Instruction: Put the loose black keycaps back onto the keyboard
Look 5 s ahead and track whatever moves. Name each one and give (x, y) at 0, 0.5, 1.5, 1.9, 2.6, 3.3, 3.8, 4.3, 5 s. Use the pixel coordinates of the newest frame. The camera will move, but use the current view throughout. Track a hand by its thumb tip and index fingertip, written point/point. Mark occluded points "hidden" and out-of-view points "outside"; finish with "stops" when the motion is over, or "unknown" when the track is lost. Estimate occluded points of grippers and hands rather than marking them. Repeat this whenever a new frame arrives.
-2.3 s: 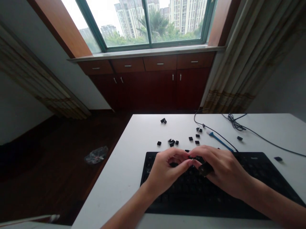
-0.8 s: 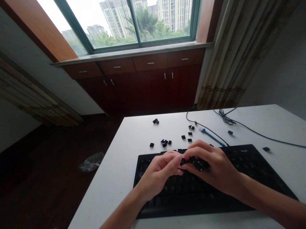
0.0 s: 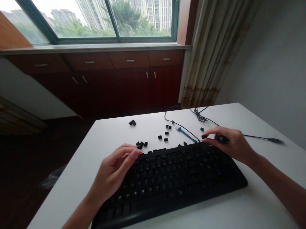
small dark shiny tool: (221, 138) (215, 149) (212, 153) (216, 153) (216, 150) (236, 132) (197, 128) (174, 138) (189, 138)
black keycap: (204, 137) (199, 146) (197, 147) (199, 147) (200, 147) hidden hidden hidden hidden
black keycap: (160, 137) (160, 137) (160, 137) (160, 137) (160, 137) (160, 137) (160, 137) (160, 137) (156, 150)
black keycap: (167, 133) (167, 133) (167, 133) (167, 133) (167, 133) (167, 133) (167, 133) (167, 133) (175, 138)
left hand: (137, 153)/(141, 155) (125, 142)/(126, 143) (127, 143)/(127, 144) (127, 143)/(127, 144) (128, 143)/(128, 144) (127, 144)/(129, 144) (135, 146)/(138, 144) (164, 139)/(165, 133) (159, 156)/(157, 149)
right hand: (207, 141)/(204, 136) (206, 150)/(199, 144) (208, 151)/(197, 148) (210, 151)/(200, 149) (209, 151)/(201, 150) (212, 127)/(225, 144) (184, 130)/(188, 133) (168, 141)/(167, 140) (177, 141)/(174, 137)

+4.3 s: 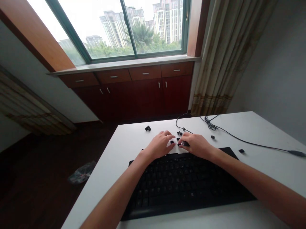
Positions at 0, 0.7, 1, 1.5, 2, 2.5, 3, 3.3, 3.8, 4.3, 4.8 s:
small dark shiny tool: (185, 144) (200, 144) (193, 155) (193, 163) (192, 163) (198, 153) (184, 161) (188, 159) (183, 164) (184, 156) (179, 144)
black keycap: (172, 142) (170, 153) (166, 156) (167, 161) (165, 157) (160, 151) (162, 151) (162, 151) (163, 152) (162, 151) (157, 147)
black keycap: (178, 139) (187, 143) (180, 155) (178, 166) (178, 165) (185, 150) (174, 159) (177, 157) (174, 160) hidden hidden
left hand: (176, 144)/(177, 138) (173, 157)/(171, 152) (167, 161)/(166, 156) (168, 166)/(167, 158) (166, 162)/(166, 155) (160, 155)/(159, 149) (161, 157)/(161, 152) (162, 157)/(161, 153) (162, 159)/(162, 156) (161, 157)/(160, 155) (157, 152)/(155, 148)
right hand: (180, 146)/(179, 145) (189, 146)/(186, 142) (181, 159)/(177, 155) (180, 172)/(177, 164) (179, 170)/(175, 164) (187, 154)/(183, 150) (177, 162)/(172, 159) (178, 160)/(176, 160) (179, 164)/(172, 163) (171, 159)/(175, 161) (162, 143)/(174, 157)

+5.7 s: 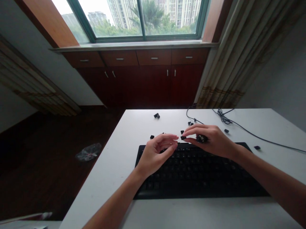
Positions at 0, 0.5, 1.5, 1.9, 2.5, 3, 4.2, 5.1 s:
small dark shiny tool: (202, 139) (218, 146) (213, 155) (214, 155) (212, 155) (230, 135) hidden (200, 133)
black keycap: (183, 137) (201, 142) (198, 148) (198, 148) (199, 150) hidden hidden hidden
left hand: (177, 146)/(177, 138) (186, 160)/(188, 149) (188, 163)/(189, 151) (188, 163)/(189, 150) (187, 163)/(189, 151) (186, 161)/(188, 150) (175, 141)/(176, 134) (185, 134)/(178, 143)
right hand: (189, 141)/(183, 138) (206, 147)/(200, 143) (209, 152)/(199, 150) (210, 153)/(199, 150) (204, 153)/(201, 153) (208, 128)/(219, 147) (201, 127)/(200, 125) (193, 138)/(193, 140)

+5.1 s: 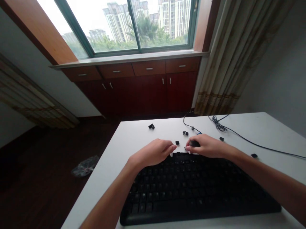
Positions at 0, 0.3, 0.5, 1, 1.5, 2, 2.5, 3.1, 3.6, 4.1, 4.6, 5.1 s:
small dark shiny tool: (195, 144) (199, 144) (198, 146) (193, 142) (194, 146) (223, 128) (228, 133) (217, 155) (200, 166) (202, 168) (211, 151) (200, 144)
black keycap: (222, 139) (222, 139) (222, 139) (222, 139) (222, 139) (222, 139) (223, 137) (202, 152) (187, 164) (188, 162) hidden hidden
black keycap: hidden hidden hidden hidden hidden hidden (148, 149) (157, 148) (152, 148) stops
bunch of black keycaps: (165, 148) (166, 148) (170, 147) (176, 146) (175, 147) (172, 145) stops
left hand: (178, 147)/(172, 155) (165, 144)/(158, 150) (161, 145)/(154, 157) (170, 145)/(169, 153) (172, 143)/(173, 157) (162, 142)/(156, 145) (152, 151)/(153, 143) (163, 152)/(163, 147) (141, 149)/(142, 148) (144, 151)/(145, 149) (145, 151)/(146, 150) (150, 152)/(151, 145)
right hand: (187, 149)/(188, 151) (190, 149)/(196, 152) (190, 152)/(195, 154) (183, 148)/(187, 151) (185, 153)/(193, 156) (211, 135)/(214, 135) (220, 139)/(221, 138) (207, 156)/(200, 149) (193, 167)/(187, 165) (199, 167)/(189, 165) (192, 150)/(201, 161) (191, 146)/(190, 145)

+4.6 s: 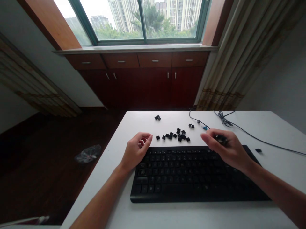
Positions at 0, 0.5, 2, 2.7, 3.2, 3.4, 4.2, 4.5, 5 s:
small dark shiny tool: (221, 139) (207, 136) (168, 157) (160, 174) (161, 177) (161, 177) (159, 177) (157, 160) (181, 133)
black keycap: (158, 137) (158, 137) (156, 151) (152, 165) (153, 165) (152, 165) (151, 165) hidden hidden
left hand: (152, 139)/(152, 138) (157, 140)/(157, 135) (149, 149)/(159, 156) (143, 126)/(148, 129) (145, 128)/(150, 131) (145, 128)/(150, 131) (146, 128)/(150, 131) (145, 128)/(149, 131) (150, 133)/(153, 133)
right hand: (202, 138)/(210, 149) (198, 137)/(196, 136) (158, 158)/(150, 152) (154, 173)/(147, 171) (160, 173)/(148, 172) (161, 173)/(149, 171) (153, 174)/(148, 172) (139, 152)/(151, 176) (164, 131)/(174, 143)

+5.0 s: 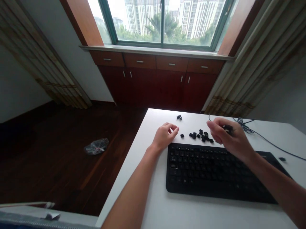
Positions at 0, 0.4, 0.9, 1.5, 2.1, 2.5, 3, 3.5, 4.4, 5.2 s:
small dark shiny tool: (228, 128) (229, 129) (221, 130) (239, 129) (243, 138) (242, 138) (251, 159) (253, 171) outside outside
black keycap: (182, 135) (182, 135) (186, 134) (193, 127) (204, 133) (204, 136) (187, 134) stops
black keycap: (214, 129) (214, 129) (216, 129) (223, 128) (225, 137) (226, 137) (232, 155) (231, 160) (286, 151) (276, 170)
left hand: (179, 129)/(179, 130) (186, 138)/(183, 132) (196, 137)/(194, 131) (198, 122)/(198, 124) (213, 134)/(213, 131) (212, 133)/(213, 132) (195, 136)/(194, 133) (187, 129)/(186, 127) (190, 132)/(186, 130) (194, 133)/(186, 131)
right hand: (208, 126)/(215, 138) (221, 130)/(217, 126) (215, 131)/(212, 127) (228, 129)/(219, 127) (227, 142)/(222, 135) (227, 143)/(223, 137) (237, 161)/(234, 156) (243, 167)/(233, 160) (293, 160)/(292, 153) (295, 182)/(282, 174)

